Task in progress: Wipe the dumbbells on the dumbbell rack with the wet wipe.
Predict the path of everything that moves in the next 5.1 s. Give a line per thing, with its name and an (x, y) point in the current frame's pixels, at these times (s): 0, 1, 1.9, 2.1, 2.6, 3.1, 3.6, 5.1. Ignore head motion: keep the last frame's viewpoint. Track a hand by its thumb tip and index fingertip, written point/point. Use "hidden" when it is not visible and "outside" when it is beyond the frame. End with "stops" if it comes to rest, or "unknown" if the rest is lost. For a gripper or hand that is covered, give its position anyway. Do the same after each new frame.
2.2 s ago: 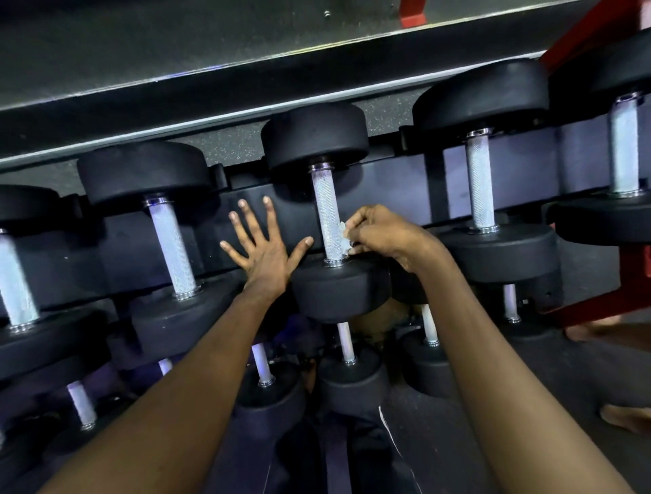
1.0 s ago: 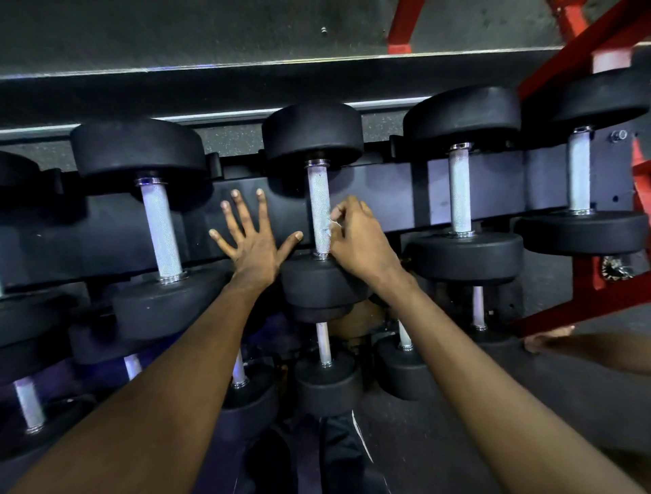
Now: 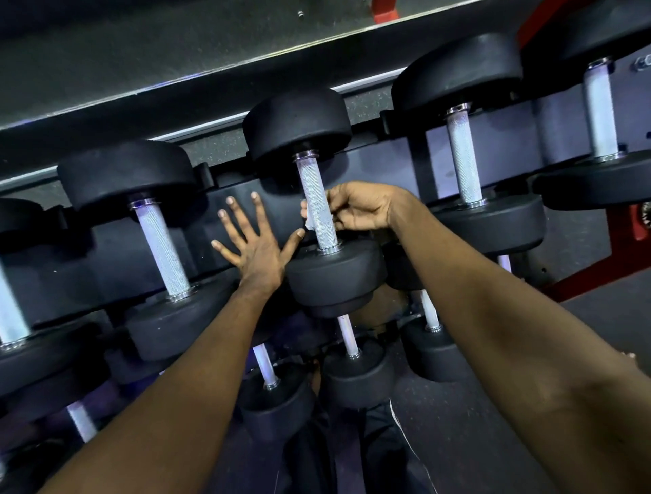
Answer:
small white wet wipe: (308, 217) (352, 168) (456, 173) (456, 182) (463, 201) hidden hidden (476, 191)
left hand: (305, 231)/(253, 197) (281, 214)/(279, 199) (413, 204)/(398, 152) (412, 199)/(399, 149) stops
right hand: (328, 221)/(303, 218) (356, 162)/(357, 155) (459, 170)/(456, 165) (460, 180)/(456, 176) (468, 189)/(461, 190) (467, 163)/(465, 163) (469, 158)/(459, 153) (484, 183)/(480, 182)

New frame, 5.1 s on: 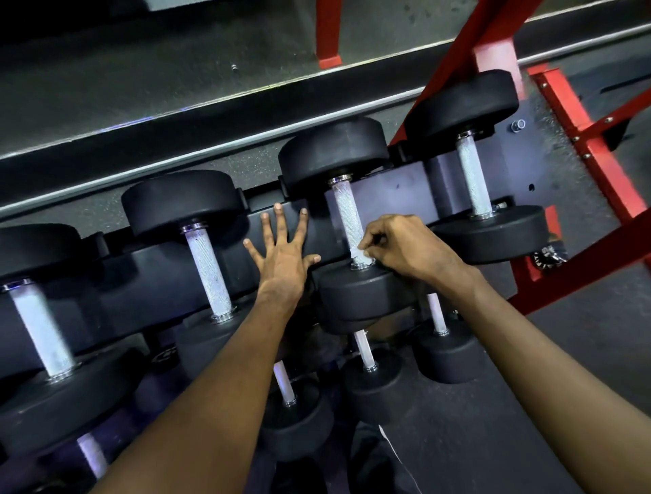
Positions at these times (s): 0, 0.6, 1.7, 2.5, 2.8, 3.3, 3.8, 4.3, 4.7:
small white wet wipe: (361, 254) (359, 218) (350, 222) (368, 243) (394, 212) (467, 168) (458, 160) (463, 190) (471, 209)
left hand: (317, 254)/(302, 209) (319, 254)/(303, 211) (318, 255)/(303, 212) (319, 255)/(304, 210) (327, 231)/(324, 219) (408, 216)/(414, 188) (402, 224)/(413, 178) stops
right hand: (368, 245)/(363, 246) (364, 213)/(356, 209) (359, 217)/(343, 217) (378, 240)/(372, 242) (408, 208)/(405, 204) (475, 162)/(466, 161) (473, 156)/(464, 153) (476, 182)/(473, 181) (485, 201)/(474, 199)

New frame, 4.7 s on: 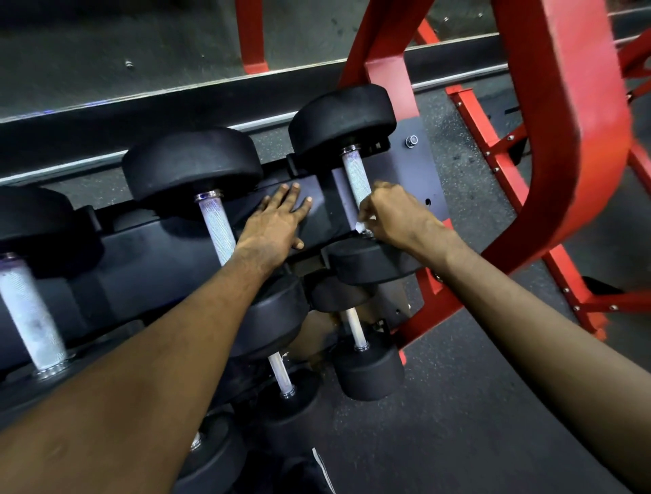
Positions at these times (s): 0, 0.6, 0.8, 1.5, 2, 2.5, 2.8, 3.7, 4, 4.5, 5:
small white wet wipe: (360, 226) (368, 193) (349, 170) (353, 164) (367, 175) (379, 211) (374, 220) (353, 161) (354, 160) (360, 156) (377, 205)
left hand: (295, 242)/(307, 192) (301, 239)/(310, 191) (302, 240)/(310, 191) (303, 240)/(310, 192) (302, 242)/(310, 193) (303, 240)/(310, 191) (302, 240)/(308, 193) (303, 240)/(309, 192) (304, 240)/(310, 192) (304, 240)/(310, 192) (331, 243)/(327, 218)
right hand: (371, 219)/(363, 216) (376, 191)/(369, 188) (359, 170)/(354, 167) (364, 168)/(363, 157) (371, 177)/(370, 177) (387, 210)/(377, 211) (375, 214)/(357, 216) (359, 165)/(360, 152) (365, 159)/(361, 156) (369, 154)/(369, 152) (386, 205)/(385, 201)

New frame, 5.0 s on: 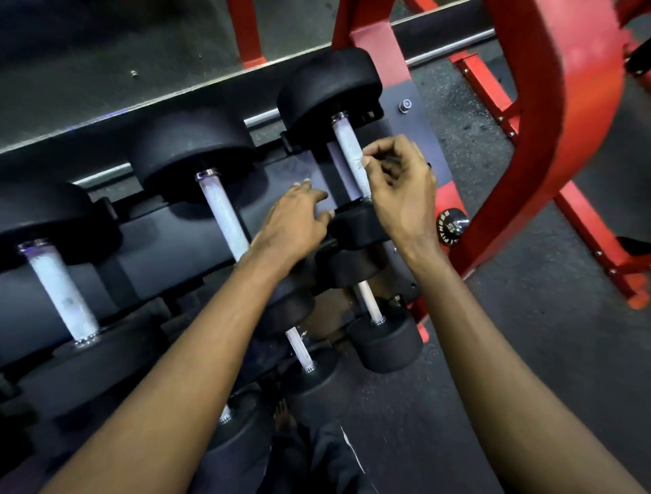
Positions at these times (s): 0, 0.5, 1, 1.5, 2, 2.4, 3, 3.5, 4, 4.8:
small white wet wipe: (363, 162) (380, 282) (375, 296) (369, 294) (366, 296) (360, 294) (361, 295) (363, 290) (362, 289) (357, 290)
left hand: (326, 209)/(322, 187) (326, 360)/(334, 354) (314, 345)/(280, 335) (303, 343)/(282, 334) (303, 342)/(280, 331) (299, 338)/(279, 330) (303, 339)/(282, 330) (334, 326)/(322, 300) (333, 325)/(319, 299) (339, 324)/(320, 298)
right hand: (372, 161)/(370, 157) (391, 288)/(387, 283) (372, 294)/(371, 291) (370, 294)/(369, 287) (368, 298)/(365, 295) (366, 296)/(362, 289) (368, 296)/(363, 293) (366, 289)/(364, 285) (366, 288)/(362, 280) (364, 293)/(361, 288)

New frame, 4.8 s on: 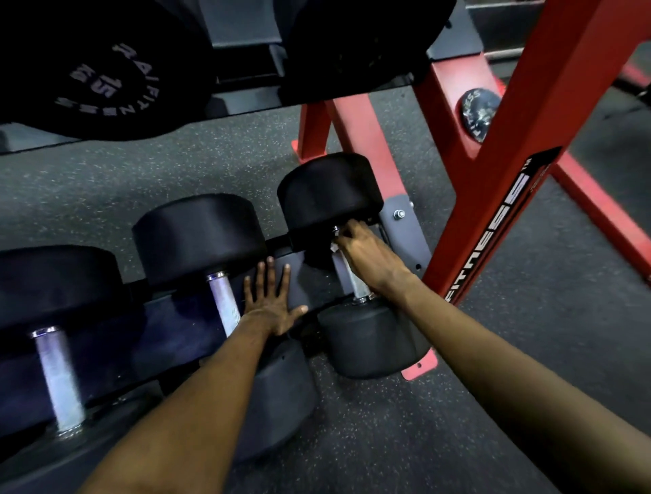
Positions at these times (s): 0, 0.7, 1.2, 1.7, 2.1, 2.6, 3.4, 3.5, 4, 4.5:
small white wet wipe: (335, 247) (339, 235) (339, 233) (345, 277) (355, 292) (360, 274) (354, 239) (354, 241) (335, 249) (341, 236)
right hand: (345, 251)/(341, 245) (355, 256)/(339, 251) (361, 256)/(342, 251) (353, 273)/(352, 275) (360, 290)/(351, 287) (367, 277)/(363, 272) (350, 237)/(350, 242) (351, 235)/(348, 238) (353, 240)/(342, 237) (347, 239)/(348, 237)

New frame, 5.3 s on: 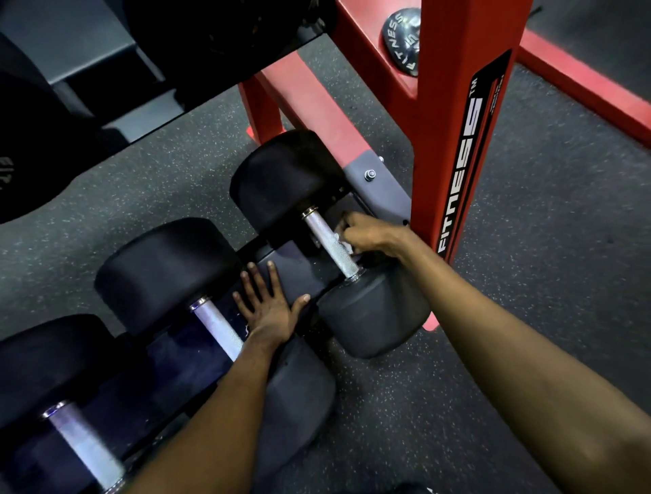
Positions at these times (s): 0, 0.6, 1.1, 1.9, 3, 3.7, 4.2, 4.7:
small white wet wipe: (343, 242) (351, 253) (343, 271) (263, 292) (239, 372) (221, 355) (218, 352) (214, 342)
left hand: (307, 293)/(267, 266) (308, 293)/(267, 266) (308, 293)/(268, 264) (178, 353)/(180, 341) (216, 353)/(146, 361) stops
right hand: (347, 238)/(338, 241) (351, 246)/(350, 255) (352, 261)/(347, 266) (274, 292)/(262, 292) (231, 359)/(231, 360) (235, 347)/(227, 349) (220, 349)/(226, 346) (222, 340)/(222, 337)

